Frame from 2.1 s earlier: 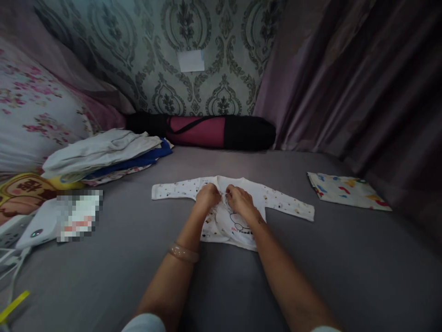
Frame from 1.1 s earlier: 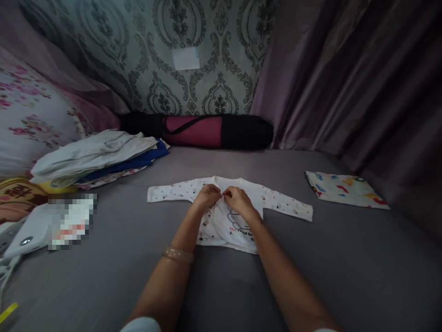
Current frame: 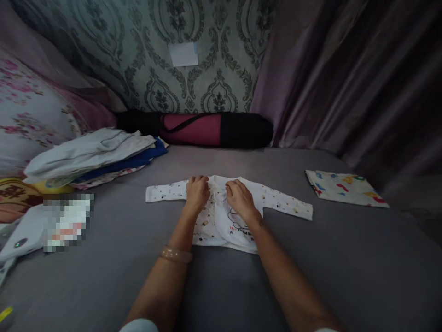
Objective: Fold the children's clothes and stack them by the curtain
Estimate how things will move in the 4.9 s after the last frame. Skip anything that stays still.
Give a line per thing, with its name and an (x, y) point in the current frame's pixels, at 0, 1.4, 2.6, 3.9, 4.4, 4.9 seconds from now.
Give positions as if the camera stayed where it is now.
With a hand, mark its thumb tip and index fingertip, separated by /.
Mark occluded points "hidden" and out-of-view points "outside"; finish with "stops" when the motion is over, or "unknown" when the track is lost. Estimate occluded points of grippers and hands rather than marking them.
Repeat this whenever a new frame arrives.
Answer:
left hand: (207, 185)/(210, 180) (216, 248)/(219, 247) (187, 226)/(184, 230) (179, 206)/(175, 208) (194, 250)/(194, 240) (184, 246)/(192, 238)
right hand: (227, 190)/(223, 187) (226, 236)/(222, 237) (197, 223)/(201, 204) (203, 217)/(205, 198) (254, 257)/(246, 245) (267, 258)/(252, 254)

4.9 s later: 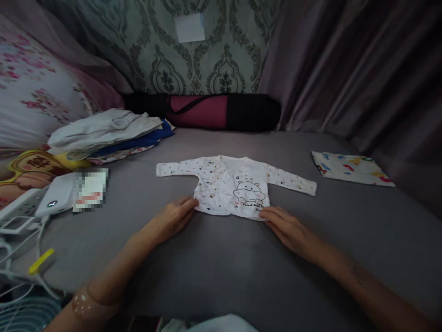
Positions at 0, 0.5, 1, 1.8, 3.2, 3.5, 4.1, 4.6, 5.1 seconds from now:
left hand: (193, 211)/(200, 206) (190, 215)/(197, 215) (236, 173)/(247, 164) (237, 174)/(247, 170) (259, 176)/(257, 166) (259, 176)/(258, 166) (219, 188)/(218, 178) (221, 204)/(219, 187) (214, 193)/(214, 184)
right hand: (270, 223)/(256, 220) (273, 225)/(256, 224) (240, 187)/(237, 174) (239, 212)/(230, 197) (278, 185)/(285, 175) (298, 192)/(305, 182) (267, 170)/(265, 164) (198, 171)/(203, 164) (206, 169)/(210, 160)

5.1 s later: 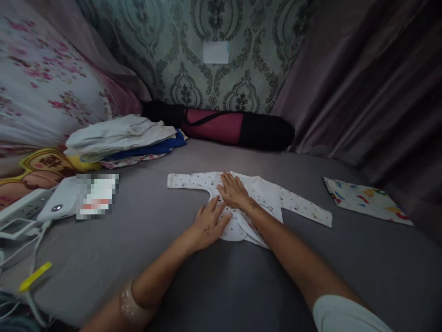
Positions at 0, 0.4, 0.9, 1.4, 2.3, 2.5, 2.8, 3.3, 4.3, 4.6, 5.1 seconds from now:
white patterned baby shirt: (246, 206) (244, 206) (244, 208) (243, 209) (246, 206) (246, 205) (246, 205) (245, 205) (235, 202) (234, 204) (235, 206)
left hand: (228, 214)/(226, 202) (209, 222)/(203, 224) (208, 227)/(197, 235) (207, 214)/(196, 225) (231, 229)/(240, 223) (234, 233)/(241, 228) (232, 229)/(236, 223) (236, 237)/(242, 222) (275, 199)/(280, 195) (279, 199)/(275, 189) (280, 199)/(277, 189)
right hand: (219, 186)/(221, 176) (217, 212)/(214, 195) (211, 218)/(209, 202) (206, 228)/(209, 206) (245, 226)/(244, 226) (247, 221)/(245, 225) (242, 227)/(240, 230) (247, 227)/(243, 225) (326, 216)/(323, 213) (325, 199)/(321, 199) (333, 202)/(331, 200)

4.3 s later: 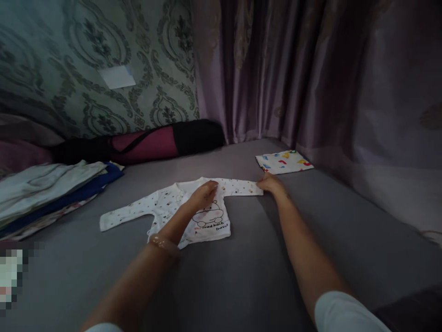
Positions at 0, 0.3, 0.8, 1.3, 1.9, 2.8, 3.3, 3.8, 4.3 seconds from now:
left hand: (215, 191)/(220, 186) (221, 189)/(218, 182) (221, 190)/(219, 181) (222, 190)/(220, 181) (223, 193)/(222, 187) (186, 187)/(184, 177) (183, 191)/(188, 184) (183, 199)/(185, 186) (185, 193)/(188, 184)
right hand: (260, 186)/(259, 185) (254, 174)/(253, 175) (260, 174)/(259, 172) unknown

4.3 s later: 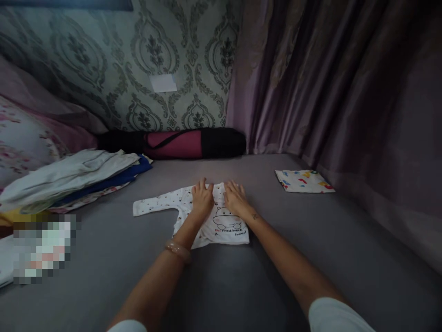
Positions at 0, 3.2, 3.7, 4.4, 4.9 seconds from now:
left hand: (208, 195)/(211, 187) (137, 201)/(134, 200) (153, 181)/(151, 182) (185, 177)/(188, 178) (188, 197)/(193, 188)
right hand: (227, 194)/(226, 184) (179, 201)/(183, 190) (192, 183)/(191, 179) (219, 182)/(214, 188) (220, 191)/(221, 184)

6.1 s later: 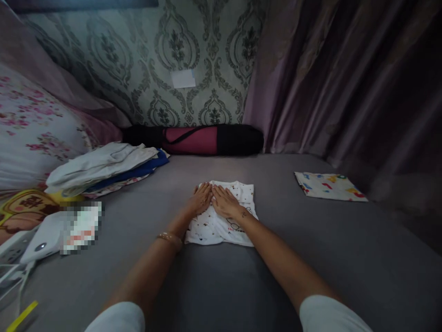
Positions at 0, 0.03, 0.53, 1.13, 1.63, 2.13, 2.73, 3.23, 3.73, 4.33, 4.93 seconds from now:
left hand: (212, 195)/(213, 187) (212, 195)/(213, 187) (212, 195)/(212, 187) (194, 215)/(195, 207) (200, 226)/(201, 218) (200, 223)/(200, 224) (204, 226)/(209, 214) (187, 219)/(191, 218) (194, 232)/(200, 224) (190, 237)/(198, 226) (198, 238)/(203, 235)
right hand: (213, 201)/(213, 189) (214, 201)/(213, 189) (229, 201)/(228, 190) (258, 222)/(256, 209) (260, 228)/(257, 213) (261, 230)/(257, 213) (258, 231)/(255, 213) (261, 227)/(254, 217) (264, 232)/(254, 229) (261, 241)/(253, 236) (259, 243)/(250, 238)

